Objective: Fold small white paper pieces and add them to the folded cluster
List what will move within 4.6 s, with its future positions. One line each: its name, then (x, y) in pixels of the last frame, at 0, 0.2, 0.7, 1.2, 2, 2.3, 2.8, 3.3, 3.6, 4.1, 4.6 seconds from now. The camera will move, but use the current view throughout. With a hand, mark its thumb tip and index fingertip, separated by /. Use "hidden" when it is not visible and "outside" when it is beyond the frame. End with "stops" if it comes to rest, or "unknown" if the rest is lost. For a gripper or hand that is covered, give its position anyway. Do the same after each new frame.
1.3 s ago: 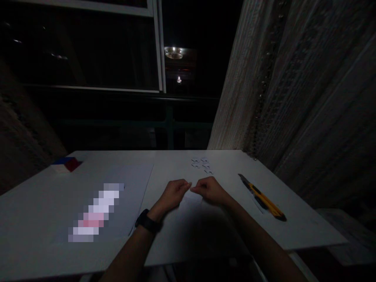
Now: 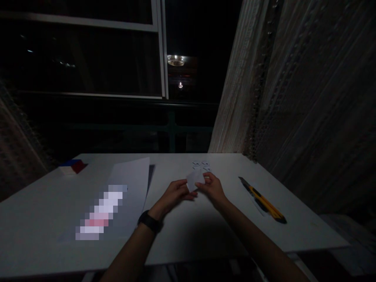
small white folded paper: (195, 180) (194, 178) (193, 185) (194, 188) (196, 184) (197, 183) (196, 186) (198, 184) (196, 181) (193, 179) (193, 179)
left hand: (193, 189)/(196, 184) (195, 189)/(193, 187) (192, 188)/(189, 193) (193, 189)/(190, 195) (194, 187)/(192, 193) (195, 187)/(194, 190) (195, 190)/(192, 190) (193, 186)/(192, 188) (191, 185)/(190, 187) (189, 181)/(188, 183) (193, 189)/(189, 184)
right hand: (197, 185)/(201, 177) (196, 185)/(199, 177) (195, 188)/(195, 189) (197, 186)/(200, 193) (195, 188)/(196, 189) (196, 186)/(198, 188) (194, 189)/(196, 189) (196, 187)/(199, 187) (196, 185)/(198, 186) (196, 184)/(197, 186) (196, 187)/(199, 177)

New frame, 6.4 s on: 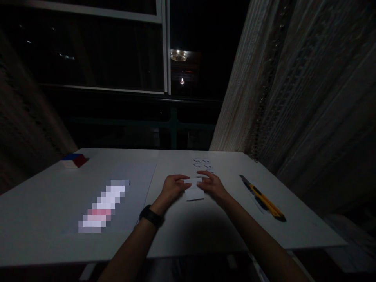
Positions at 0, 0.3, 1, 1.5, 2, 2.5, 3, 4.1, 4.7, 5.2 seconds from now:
small white folded paper: (194, 190) (193, 188) (194, 190) (191, 198) (188, 185) (196, 185) (191, 185) (193, 187) (192, 182) (196, 183)
left hand: (193, 184)/(189, 179) (194, 189)/(191, 182) (194, 189)/(191, 188) (193, 183)/(188, 192) (187, 175)/(186, 183) (192, 182)/(189, 175) (189, 179)/(184, 174) (193, 183)/(189, 183) (192, 182)/(188, 181) (194, 184)/(195, 183)
right hand: (200, 185)/(198, 173) (197, 188)/(197, 177) (196, 193)/(195, 181) (195, 188)/(194, 189) (195, 186)/(193, 177) (199, 183)/(197, 174) (198, 186)/(194, 182) (196, 204)/(189, 195) (196, 191)/(192, 192) (196, 185)/(196, 186)

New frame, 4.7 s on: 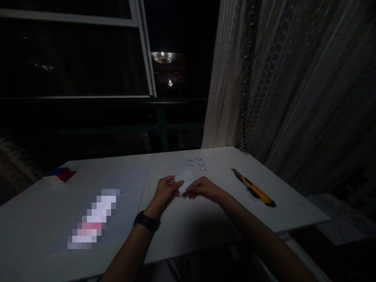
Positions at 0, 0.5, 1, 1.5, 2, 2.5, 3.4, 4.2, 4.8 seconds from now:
left hand: (185, 182)/(182, 181) (187, 183)/(188, 183) (185, 181)/(185, 183) (182, 178)/(180, 183) (189, 184)/(187, 180) (187, 184)/(185, 181) (189, 189)/(187, 182) (187, 184)/(186, 182) (185, 181)/(186, 184)
right hand: (190, 190)/(186, 192) (190, 184)/(190, 185) (190, 189)/(188, 191) (191, 193)/(188, 192) (190, 183)/(191, 184) (190, 180)/(189, 185) (191, 187)/(187, 191) (190, 179)/(194, 181) (188, 191)/(188, 196)

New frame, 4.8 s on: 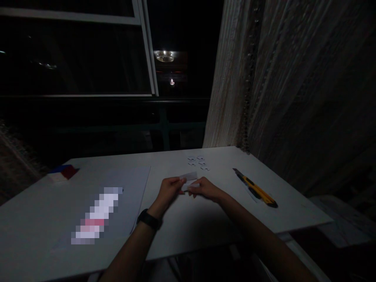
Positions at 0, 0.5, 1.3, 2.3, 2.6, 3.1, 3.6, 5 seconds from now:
right hand: (189, 189)/(189, 195) (191, 179)/(192, 181) (194, 175)/(195, 179) (192, 178)/(196, 169) (191, 180)/(192, 166) (191, 182)/(190, 167) (191, 183)/(189, 168) (187, 176)/(190, 171)

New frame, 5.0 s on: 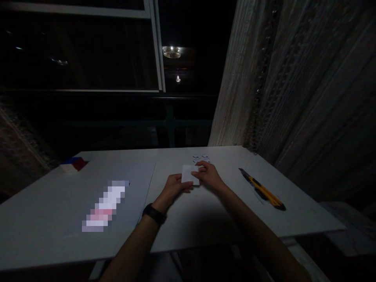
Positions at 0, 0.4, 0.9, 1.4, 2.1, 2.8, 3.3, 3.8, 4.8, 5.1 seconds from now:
left hand: (194, 184)/(192, 179) (195, 184)/(192, 180) (193, 180)/(190, 177) (191, 176)/(185, 173) (190, 174)/(189, 183) (189, 174)/(186, 182) (193, 177)/(188, 179) (190, 173)/(187, 181) stops

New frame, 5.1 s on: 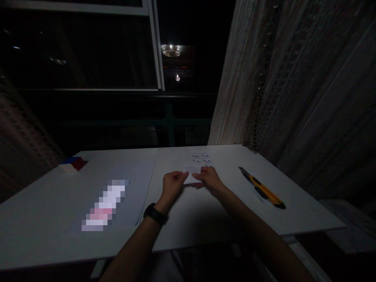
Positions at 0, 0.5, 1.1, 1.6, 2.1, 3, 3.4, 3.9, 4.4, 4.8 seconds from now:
small white folded paper: (192, 175) (193, 181) (194, 185) (193, 182) (185, 172) (187, 172) (186, 172) (187, 172) (190, 176) (189, 176)
left hand: (189, 173)/(186, 179) (195, 184)/(192, 188) (196, 189)/(193, 189) (196, 186)/(193, 185) (190, 176)/(188, 176) (191, 175)/(188, 177) (191, 175)/(189, 178) (192, 175)/(189, 177) (194, 178)/(191, 179) (192, 178)/(191, 179)
right hand: (192, 175)/(192, 173) (195, 178)/(196, 174) (193, 183)/(193, 177) (193, 177)/(192, 170) (190, 178)/(191, 183) (189, 179)/(193, 184) (189, 179)/(193, 184) (190, 179)/(193, 184) (192, 176)/(196, 181) (192, 177)/(197, 180)

